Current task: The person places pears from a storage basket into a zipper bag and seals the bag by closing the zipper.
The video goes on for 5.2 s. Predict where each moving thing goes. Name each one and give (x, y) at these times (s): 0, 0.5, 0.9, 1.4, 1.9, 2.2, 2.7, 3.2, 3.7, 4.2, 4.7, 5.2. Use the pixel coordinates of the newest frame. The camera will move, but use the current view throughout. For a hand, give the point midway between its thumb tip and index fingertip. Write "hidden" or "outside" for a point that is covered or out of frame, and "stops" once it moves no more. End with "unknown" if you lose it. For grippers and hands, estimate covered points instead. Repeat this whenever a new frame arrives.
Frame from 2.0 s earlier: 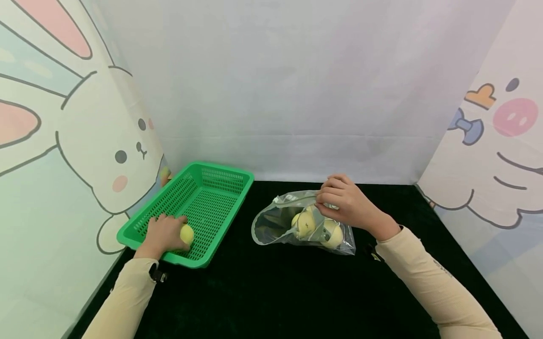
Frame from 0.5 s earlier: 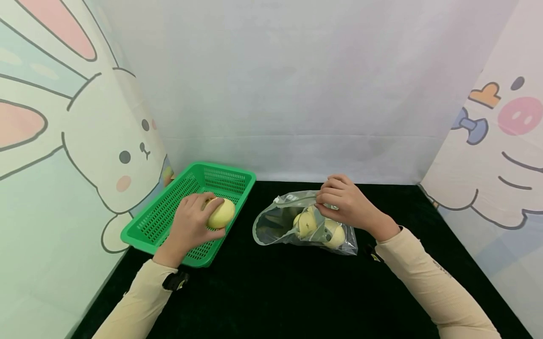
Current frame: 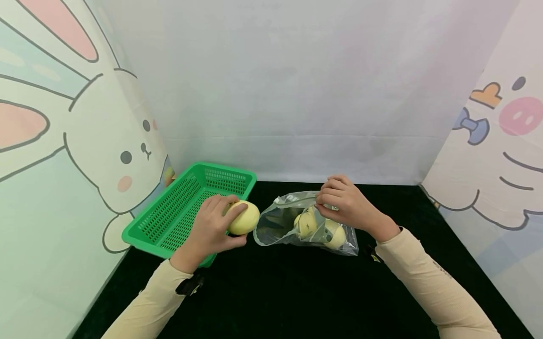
pale yellow pear: (243, 218) (267, 222) (276, 226) (276, 228) (288, 227) (288, 227) (288, 227) (288, 227) (288, 227) (288, 226) (292, 221) (288, 210)
clear plastic zipper bag: (307, 222) (307, 223) (309, 223) (309, 223) (308, 223) (308, 223) (308, 223) (307, 223) (307, 223) (307, 221) (307, 214) (303, 206)
left hand: (245, 221) (269, 227) (281, 234) (279, 234) (280, 235) (280, 235) (268, 236) (254, 238) (252, 240) (250, 231) (255, 211) (252, 185)
right hand: (318, 208) (317, 208) (318, 209) (318, 210) (316, 211) (316, 209) (316, 209) (316, 209) (316, 209) (321, 204) (334, 185) (338, 171)

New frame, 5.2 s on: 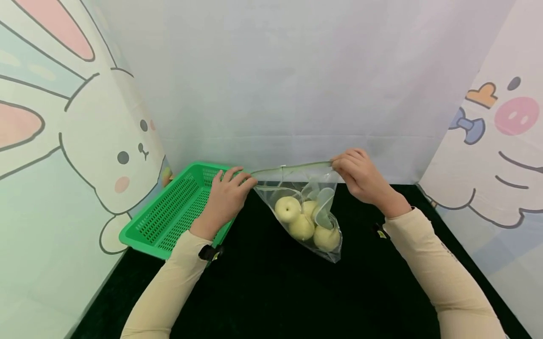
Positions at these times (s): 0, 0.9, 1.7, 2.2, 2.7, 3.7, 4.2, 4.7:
pale yellow pear: (288, 209) (276, 201) (264, 214) stops
clear plastic zipper bag: (302, 205) (290, 200) (286, 210) stops
left hand: (251, 185) (252, 154) (259, 166) (260, 169) (259, 170) (261, 171) (267, 173) (265, 159)
right hand: (337, 170) (326, 157) (319, 169) (317, 170) (312, 176) (296, 200) (304, 198) (306, 202)

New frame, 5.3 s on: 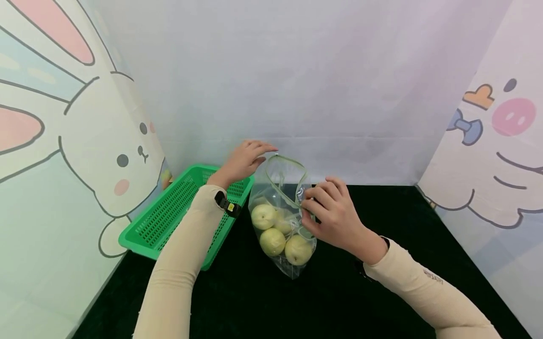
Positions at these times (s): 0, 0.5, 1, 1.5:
pale yellow pear: (263, 217) (263, 217) (265, 219) (269, 226)
left hand: (271, 154) (275, 159) (267, 158) (255, 165)
right hand: (305, 208) (304, 211) (313, 207) (338, 194)

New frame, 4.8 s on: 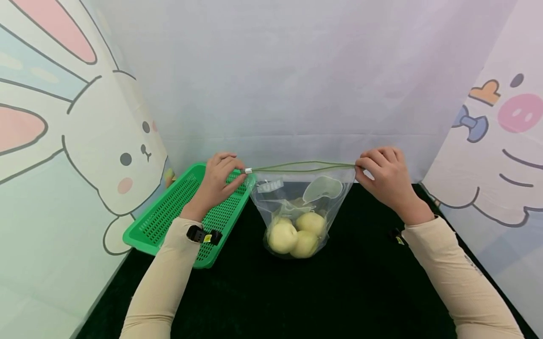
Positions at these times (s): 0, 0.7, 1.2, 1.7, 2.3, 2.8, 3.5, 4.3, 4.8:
left hand: (244, 175) (244, 176) (243, 177) (247, 177) (256, 178) (267, 180) (271, 179) (256, 178) (246, 179)
right hand: (360, 165) (362, 167) (346, 170) (318, 171) (288, 176) (276, 179) (279, 180) (294, 181) (309, 179)

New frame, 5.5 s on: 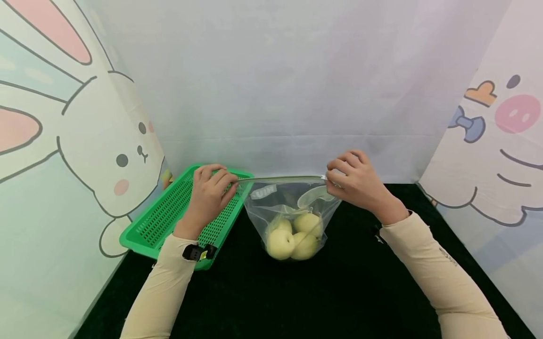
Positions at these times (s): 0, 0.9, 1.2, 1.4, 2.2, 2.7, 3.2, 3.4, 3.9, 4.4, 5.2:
pale yellow pear: (280, 244) (279, 244) (278, 244) (278, 244) (279, 248) (278, 250) (271, 241) (269, 253) (265, 255) (290, 241) (288, 238)
clear plastic zipper bag: (294, 215) (293, 214) (293, 213) (293, 215) (293, 220) (293, 223) (294, 219) (294, 223) (294, 228) (294, 224) (293, 223)
left hand: (236, 182) (231, 185) (231, 185) (230, 186) (234, 190) (236, 198) (233, 187) (229, 182) (239, 172) (252, 169) (250, 176)
right hand: (329, 179) (353, 175) (354, 176) (353, 176) (352, 184) (351, 196) (357, 189) (360, 184) (350, 174) (340, 171) (331, 175)

